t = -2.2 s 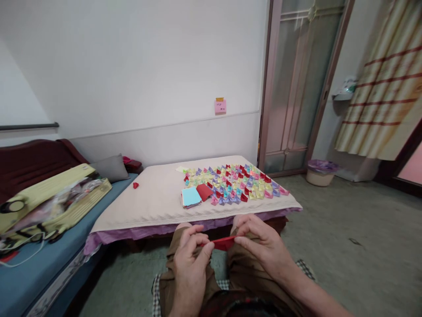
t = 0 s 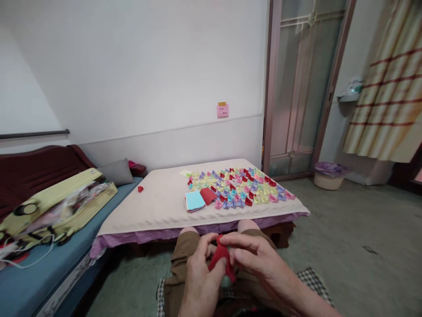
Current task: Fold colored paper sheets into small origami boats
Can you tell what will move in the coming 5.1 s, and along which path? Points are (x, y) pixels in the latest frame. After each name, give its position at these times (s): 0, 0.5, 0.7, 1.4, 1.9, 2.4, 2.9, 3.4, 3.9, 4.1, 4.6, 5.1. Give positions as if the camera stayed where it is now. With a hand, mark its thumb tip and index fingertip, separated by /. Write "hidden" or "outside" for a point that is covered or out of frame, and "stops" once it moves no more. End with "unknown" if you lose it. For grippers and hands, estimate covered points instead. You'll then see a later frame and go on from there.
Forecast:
red origami paper: (221, 257) (222, 258) (222, 263) (218, 257) (218, 258) (218, 249) (215, 245) (216, 245) (217, 260) (223, 272) (227, 275) (229, 258)
left hand: (224, 256)/(220, 236) (217, 251)/(210, 232) (211, 249)/(212, 245) (209, 246)/(211, 243) (207, 247)/(213, 250) (210, 248)/(214, 250) (211, 244)/(214, 245) (216, 248)/(217, 246) (214, 245)/(217, 252) (214, 243)/(213, 248) (213, 241)/(213, 259) (212, 242)/(210, 257)
right hand: (233, 249)/(222, 241) (224, 251)/(229, 259) (224, 254)/(229, 262) (225, 256)/(225, 267) (223, 254)/(224, 265) (222, 253)/(223, 264) (220, 253)/(221, 264) (220, 257)/(221, 264) (223, 258)/(224, 268) (226, 258)/(230, 267) (225, 261)/(230, 266) (234, 244)/(240, 251)

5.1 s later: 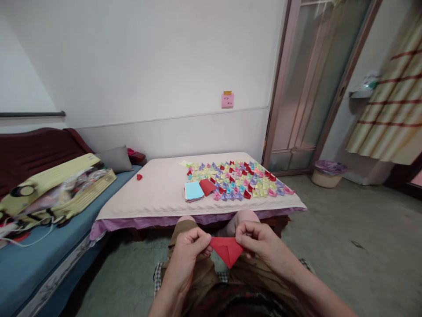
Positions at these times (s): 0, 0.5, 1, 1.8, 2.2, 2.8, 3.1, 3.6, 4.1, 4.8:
red origami paper: (228, 249) (234, 264) (233, 248) (235, 265) (237, 274) (233, 265) (233, 259) stops
left hand: (211, 233)/(208, 247) (228, 252)/(230, 265) (228, 247)/(230, 259) (232, 256)/(228, 269) (235, 264)/(232, 275) (231, 256)/(228, 267) (230, 249)/(226, 263) (231, 251)/(228, 264) (232, 254)/(230, 268) (230, 252)/(231, 267)
right hand: (234, 236)/(240, 243) (235, 244)/(237, 247) (242, 228)/(247, 229) (242, 247)/(241, 247) (239, 253)/(243, 258) (247, 249)/(240, 240) (246, 240)/(244, 231) (242, 243)/(241, 234) (244, 248)/(239, 240) (237, 234)/(242, 243)

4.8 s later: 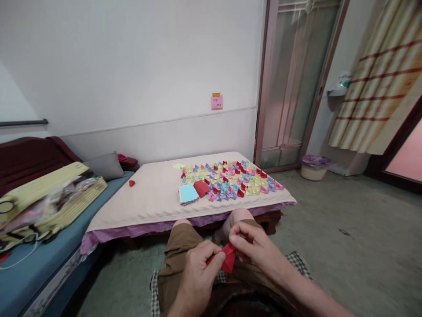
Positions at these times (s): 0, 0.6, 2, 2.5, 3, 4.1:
red origami paper: (228, 258) (225, 251) (232, 251) (230, 259) (230, 265) (218, 262)
left hand: (223, 252)/(225, 267) (219, 254)/(223, 248) (221, 261)/(233, 257) (220, 259)/(225, 265) (212, 257)/(214, 261) (213, 239)/(222, 250)
right hand: (229, 234)/(234, 242) (238, 240)/(237, 241) (243, 241)/(239, 253) (241, 250)/(239, 255) (246, 254)/(245, 254) (224, 245)/(227, 252)

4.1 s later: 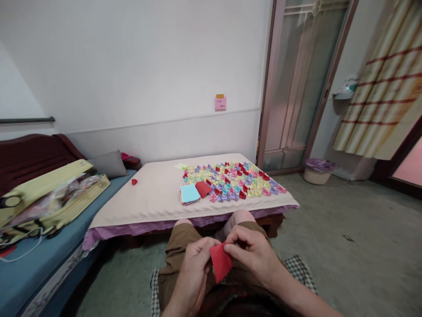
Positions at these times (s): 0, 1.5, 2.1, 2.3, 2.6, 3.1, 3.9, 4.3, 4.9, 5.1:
red origami paper: (220, 262) (224, 250) (224, 247) (223, 239) stops
left hand: (215, 239)/(224, 250) (220, 247)/(219, 239) (219, 244)/(219, 238) (217, 246)/(218, 243) (217, 248)/(219, 247) (216, 238)/(206, 229) (216, 238)/(207, 230) (216, 237)/(207, 228) (222, 239)/(215, 233) (224, 241)/(216, 233)
right hand: (226, 245)/(229, 252) (228, 243)/(231, 240) (225, 242)/(227, 241) (230, 243)/(229, 242) (238, 245)/(233, 246) (231, 244)/(226, 243) (229, 239)/(227, 237) (226, 237)/(228, 229) (230, 231)/(230, 228) (230, 230)/(230, 228)

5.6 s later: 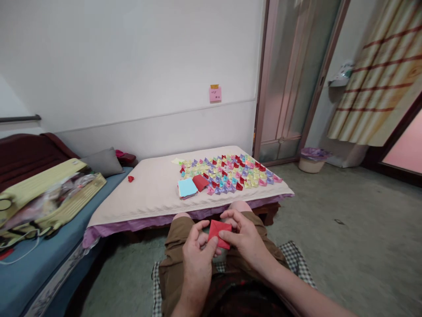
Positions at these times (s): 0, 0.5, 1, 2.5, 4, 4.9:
red origami paper: (220, 233) (218, 235) (213, 232) (213, 231) (222, 245) (223, 247)
left hand: (219, 233)/(209, 223) (211, 231)/(204, 220) (214, 233)/(202, 219) (217, 234)/(217, 227) (221, 238)/(221, 237) (218, 239)/(221, 239)
right hand: (219, 231)/(223, 219) (226, 231)/(226, 224) (222, 234)/(221, 226) (220, 228)/(219, 231) (225, 237)/(222, 240) (225, 238)/(226, 238)

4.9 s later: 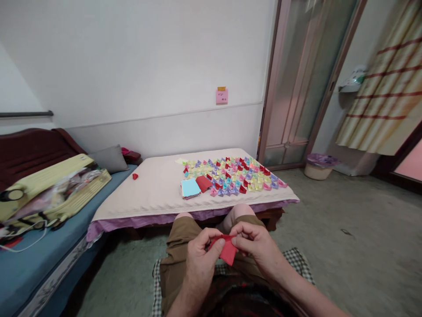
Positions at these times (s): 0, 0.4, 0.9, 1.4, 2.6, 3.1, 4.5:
left hand: (222, 240)/(225, 240) (224, 247)/(232, 248) (230, 243)/(230, 241) (224, 241)/(228, 247) (224, 241)/(226, 246) (221, 241)/(222, 255) (222, 243)/(221, 252)
right hand: (230, 239)/(231, 240) (237, 243)/(233, 245) (242, 240)/(236, 248) (244, 243)/(242, 238) (231, 239)/(233, 251) (230, 243)/(232, 253) (235, 246)/(233, 246)

